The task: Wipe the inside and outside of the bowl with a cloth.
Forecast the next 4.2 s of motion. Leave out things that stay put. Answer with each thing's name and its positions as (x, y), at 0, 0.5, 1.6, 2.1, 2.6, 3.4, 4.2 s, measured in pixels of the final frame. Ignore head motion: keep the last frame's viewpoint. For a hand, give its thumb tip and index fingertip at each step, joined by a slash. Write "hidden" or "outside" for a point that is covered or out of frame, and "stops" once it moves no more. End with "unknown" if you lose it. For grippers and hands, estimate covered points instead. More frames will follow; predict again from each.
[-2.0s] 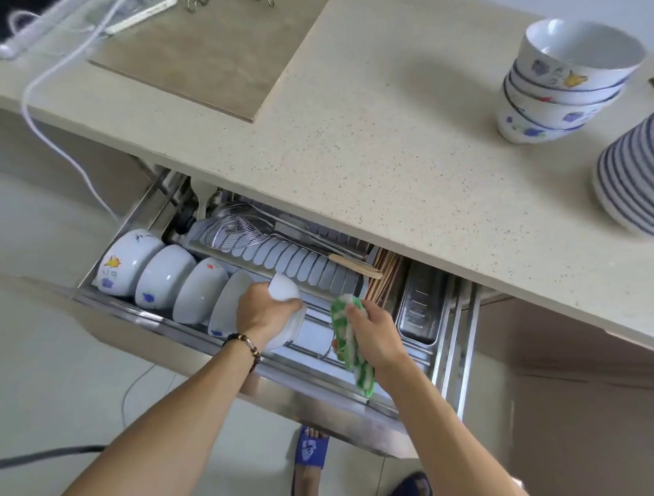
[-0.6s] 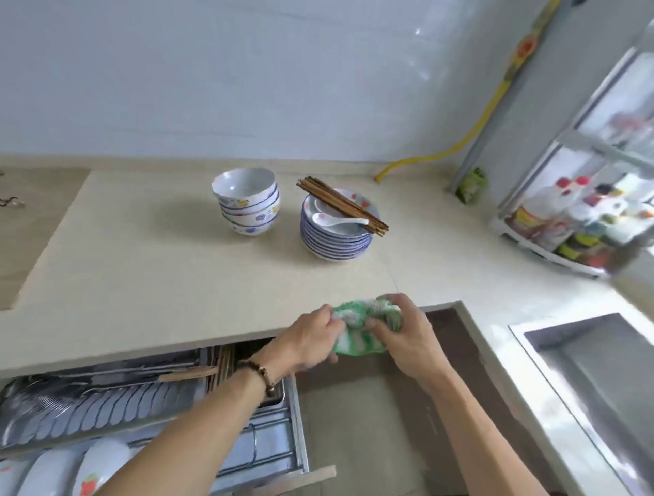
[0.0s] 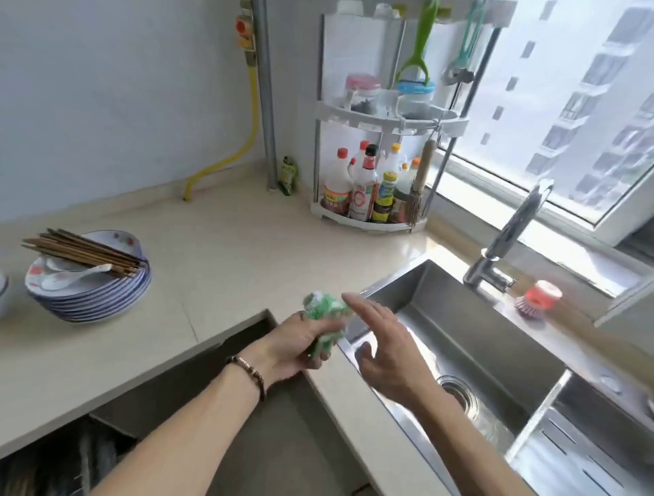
green and white striped cloth: (324, 318) (429, 329) (441, 319) (453, 320) (443, 312) (446, 302) (330, 300)
left hand: (352, 324)/(349, 325) (415, 325)/(421, 312) (429, 310)/(432, 310) (453, 348)/(454, 332) (436, 306)/(436, 312) (447, 319)/(444, 292) (319, 290)/(320, 274)
right hand: (363, 350)/(337, 294) (439, 331)/(438, 328) (449, 331)/(452, 330) (465, 321)/(461, 304) (455, 315)/(453, 313) (451, 317)/(455, 298) (304, 255)/(328, 254)

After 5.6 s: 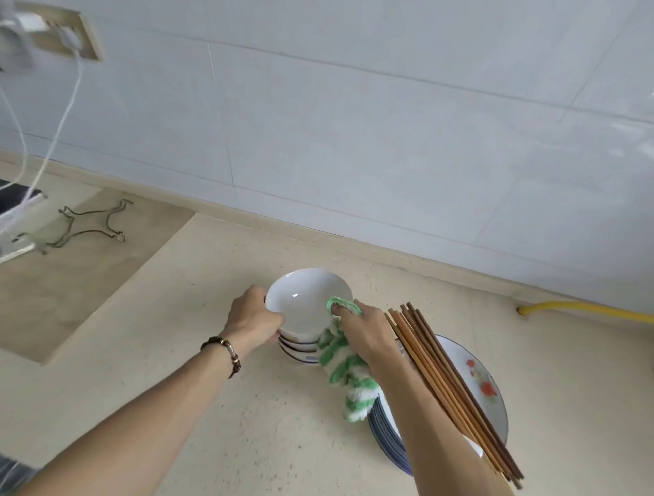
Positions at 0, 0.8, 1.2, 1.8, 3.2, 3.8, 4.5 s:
green and white striped cloth: (344, 360) outside outside hidden hidden hidden hidden
white bowl with blue and yellow cartoon prints: (309, 303) (410, 455) hidden hidden hidden hidden hidden
left hand: (276, 319)/(276, 310) (329, 375)/(325, 351) outside unknown
right hand: (333, 302)/(333, 317) (446, 416)/(435, 424) outside unknown

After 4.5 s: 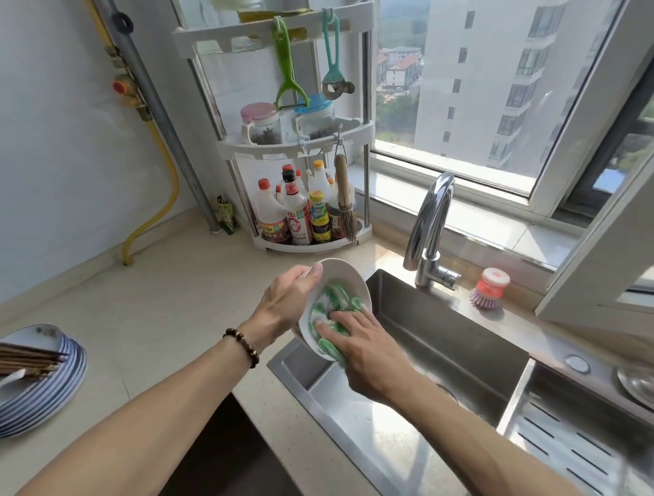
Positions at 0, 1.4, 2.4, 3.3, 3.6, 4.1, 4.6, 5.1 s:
green and white striped cloth: (333, 317) (329, 309) (320, 305) (318, 302) (331, 316) (310, 301) (319, 300) (301, 294)
white bowl with blue and yellow cartoon prints: (333, 308) (328, 294) (321, 279) (325, 281) (322, 304) (312, 282) (320, 281) (307, 263)
left hand: (318, 259)/(325, 277) (312, 268)/(313, 280) (306, 275)/(309, 263) (311, 260)/(317, 258) (314, 271)/(314, 279) (294, 258)/(301, 251) (302, 261)/(304, 252) (287, 263)/(288, 251)
right hand: (342, 361)/(315, 322) (356, 353)/(320, 321) (331, 342)/(312, 314) (319, 346)/(298, 308) (351, 359)/(320, 336) (337, 345)/(301, 307) (327, 337)/(299, 291) (307, 332)/(291, 301)

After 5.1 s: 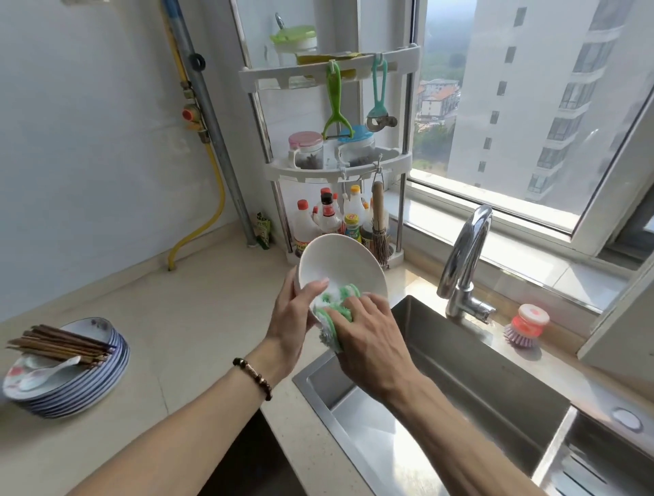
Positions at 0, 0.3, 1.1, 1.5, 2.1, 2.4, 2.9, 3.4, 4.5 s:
green and white striped cloth: (333, 311) (337, 310) (355, 333) (359, 324) (390, 335) (392, 337) (372, 333) (388, 333) (397, 358)
white bowl with blue and yellow cartoon prints: (341, 281) (333, 292) (360, 304) (366, 314) (382, 316) (370, 322) (357, 345) (363, 336) (367, 330)
left hand: (325, 280)/(324, 269) (310, 277)/(318, 266) (345, 281)/(343, 293) (351, 289)/(350, 302) (377, 359)/(372, 315) (362, 352)/(362, 350) (382, 350)/(385, 355) (380, 353)/(379, 345) (379, 352)/(378, 340)
right hand: (336, 348)/(324, 317) (357, 361)/(328, 310) (373, 379)/(341, 332) (376, 384)/(348, 323) (404, 352)/(392, 351) (406, 348)/(395, 328) (386, 308)/(374, 288) (387, 290)/(373, 291) (386, 276)/(367, 302)

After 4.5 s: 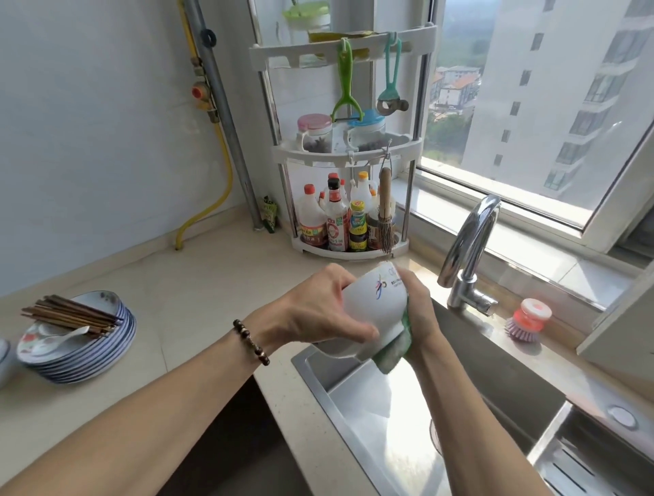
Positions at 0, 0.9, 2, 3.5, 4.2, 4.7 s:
green and white striped cloth: (394, 343) (374, 293) (397, 308) (377, 304) (364, 306) (405, 325)
white bowl with blue and yellow cartoon prints: (365, 312) (353, 282) (354, 302) (342, 302) (339, 289) (353, 296)
left hand: (376, 335)/(376, 323) (373, 307)/(371, 289) (370, 322)/(369, 300) (362, 322)/(360, 300) (362, 311)/(359, 287) (367, 324)/(370, 294)
right hand: (389, 261)/(368, 286) (388, 252)/(373, 234) (382, 233)/(374, 263) (365, 236)/(356, 267) (369, 250)/(360, 227) (384, 226)/(372, 261)

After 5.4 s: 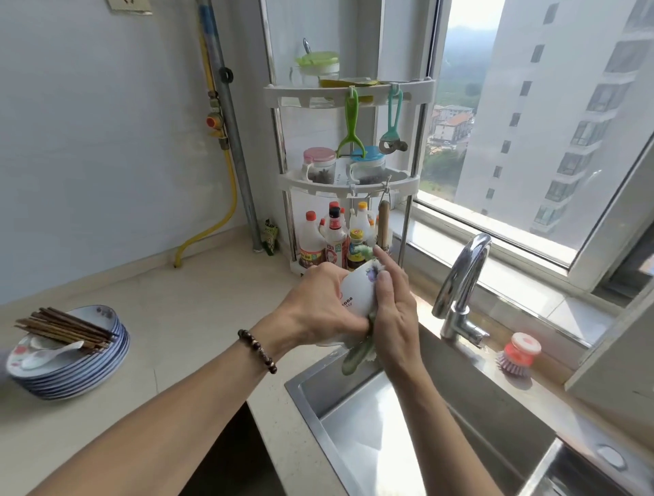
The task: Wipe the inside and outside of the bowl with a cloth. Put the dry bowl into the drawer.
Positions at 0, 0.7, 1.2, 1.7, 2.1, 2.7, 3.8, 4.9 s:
green and white striped cloth: (361, 343) (368, 337) (345, 309) (339, 327) (362, 329) (291, 360) outside outside
white bowl with blue and yellow cartoon prints: (353, 301) (340, 302) (318, 272) (319, 279) (326, 296) (294, 269) outside outside
left hand: (367, 327)/(365, 313) (363, 326)/(358, 303) (344, 260)/(325, 256) (348, 267)/(330, 263) (350, 306)/(342, 294) (314, 261)/(297, 257) outside outside
right hand: (380, 266)/(368, 244) (377, 255)/(357, 252) (366, 261)/(347, 249) (364, 273)/(361, 258) (354, 254)/(333, 250) (328, 281)/(307, 284) outside outside

